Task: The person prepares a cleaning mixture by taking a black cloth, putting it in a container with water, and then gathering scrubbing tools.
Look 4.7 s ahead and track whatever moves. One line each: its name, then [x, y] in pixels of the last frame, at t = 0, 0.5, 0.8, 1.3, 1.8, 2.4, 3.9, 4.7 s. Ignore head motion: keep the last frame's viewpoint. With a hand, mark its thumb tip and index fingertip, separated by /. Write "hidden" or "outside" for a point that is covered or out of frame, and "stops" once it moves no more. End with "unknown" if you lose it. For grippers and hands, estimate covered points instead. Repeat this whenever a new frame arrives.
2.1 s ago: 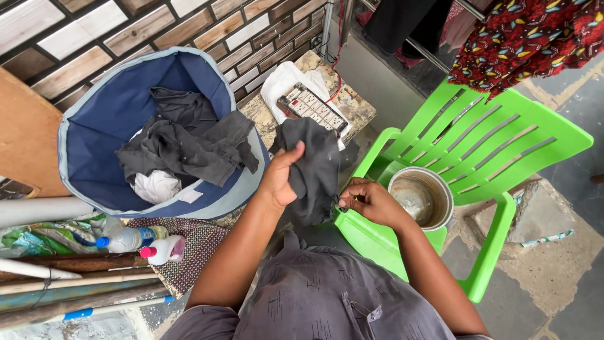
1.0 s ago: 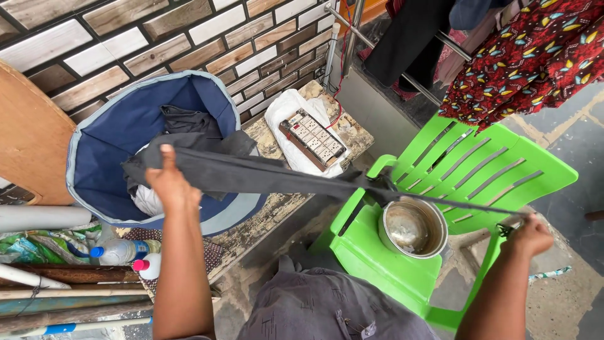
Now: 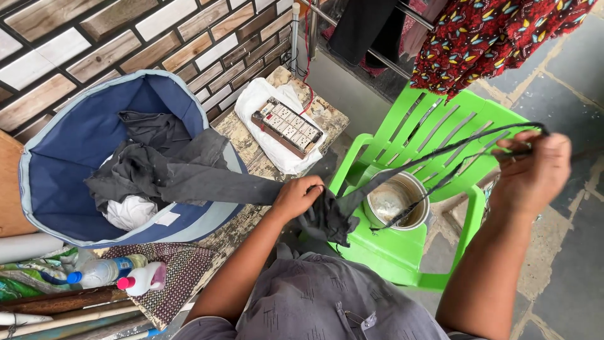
black cloth: [316, 210] [319, 210] [248, 164] [55, 148] [328, 201] [337, 216] [479, 181] [393, 196]
thin black cloth strip: [467, 144] [425, 177] [408, 192] [479, 224] hidden hidden hidden hidden
left hand: [322, 189]/[320, 187] [338, 188]/[332, 190] [224, 136]/[228, 138] [63, 137]/[74, 134] [310, 151]/[308, 153] [353, 188]/[355, 168] [410, 223]/[401, 196] [381, 230]/[372, 212]
right hand: [550, 139]/[532, 145] [349, 198]/[343, 186] [453, 163]/[444, 170] [530, 217]/[520, 211] [338, 203]/[338, 182] [359, 214]/[363, 163] [504, 179]/[516, 168] [381, 212]/[384, 194]

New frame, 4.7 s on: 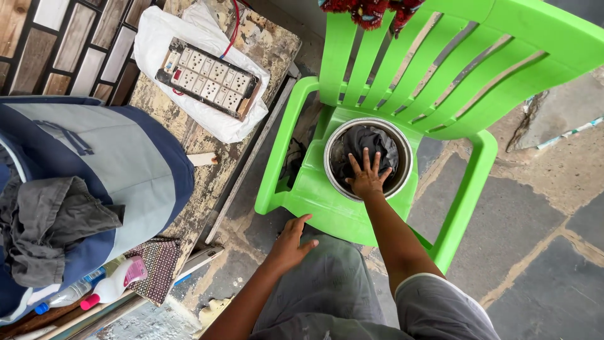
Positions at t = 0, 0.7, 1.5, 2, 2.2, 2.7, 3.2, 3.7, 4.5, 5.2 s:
black cloth: [366, 151] [362, 160] [370, 160] [369, 164] [369, 164] [354, 229] [351, 309] [413, 339] outside outside
round metal pot: [368, 160] [368, 160] [368, 160] [368, 160] [365, 162] [351, 232] outside outside outside outside
left hand: [318, 242]/[310, 213] [310, 250]/[306, 228] [318, 250]/[318, 231] [326, 249]/[326, 231] [327, 239]/[324, 219] [320, 213]/[306, 191] [316, 311]/[311, 304] outside outside outside
right hand: [346, 180]/[350, 154] [364, 172]/[360, 165] [368, 195]/[366, 184] [368, 191]/[367, 195] [370, 194]/[368, 194] [369, 259]/[368, 257] outside outside outside outside

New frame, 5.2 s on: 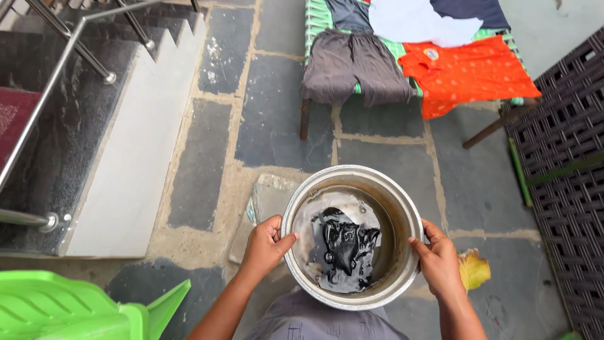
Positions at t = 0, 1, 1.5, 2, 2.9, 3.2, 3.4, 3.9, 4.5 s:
black cloth: [347, 247] [309, 67] [273, 11] outside outside outside outside outside hidden
round metal pot: [351, 237] [312, 34] outside outside outside outside outside outside hidden
left hand: [295, 235]/[289, 237] [278, 32]/[272, 36] outside outside outside outside outside outside outside
right hand: [411, 237]/[410, 221] [348, 11]/[342, 7] outside outside outside outside outside outside outside

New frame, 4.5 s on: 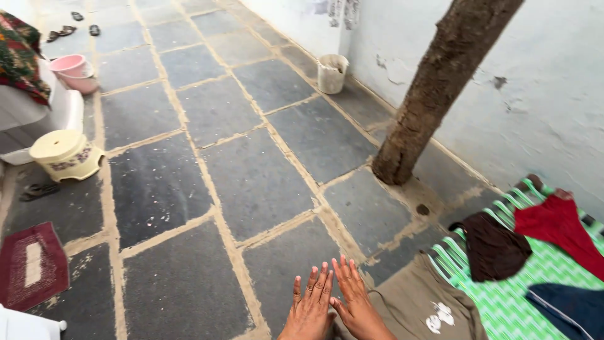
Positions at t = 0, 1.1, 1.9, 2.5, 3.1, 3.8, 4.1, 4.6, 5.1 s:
left hand: [333, 313]/[328, 272] [168, 150]/[146, 136] [178, 11]/outside outside outside outside outside outside outside
right hand: [331, 299]/[335, 264] [178, 110]/[171, 95] [178, 15]/[177, 5] outside outside outside outside outside outside

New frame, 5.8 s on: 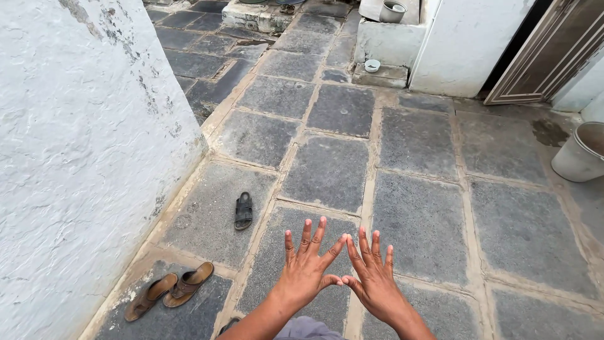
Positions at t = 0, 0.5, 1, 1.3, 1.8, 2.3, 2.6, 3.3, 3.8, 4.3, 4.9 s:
small white plastic tub with green label: [397, 8] [397, 8] [397, 8] [397, 8] [397, 8] [397, 8] [397, 8] [397, 8] [399, 1] outside outside
left hand: [344, 287]/[347, 241] [318, 120]/[319, 102] [339, 55]/[342, 48] [340, 36]/[342, 31] [347, 14]/[348, 3] outside outside [378, 0]/outside outside outside outside
right hand: [343, 279]/[346, 242] [319, 121]/[319, 102] [341, 50]/[342, 43] [342, 30]/[342, 26] [345, 10]/outside outside outside [386, 8]/[391, 9] [391, 1]/[392, 1] outside outside

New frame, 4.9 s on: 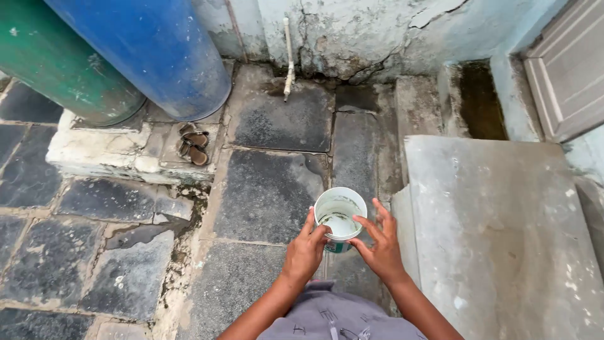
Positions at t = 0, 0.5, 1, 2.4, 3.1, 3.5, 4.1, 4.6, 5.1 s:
small white plastic tub with green label: [340, 217] [256, 102] outside outside outside [137, 9] [132, 14] [122, 10] outside
left hand: [324, 240]/[325, 231] [249, 122]/[247, 114] [176, 13]/[170, 7] outside [111, 5]/[112, 6] [111, 9]/[110, 15] [110, 9]/[111, 13] [106, 4]/[106, 8] outside
right hand: [351, 241]/[352, 224] [269, 124]/[271, 110] [190, 9]/outside outside [128, 8]/[128, 11] [138, 15]/[140, 22] [141, 20]/[139, 24] [139, 22]/[137, 20] outside

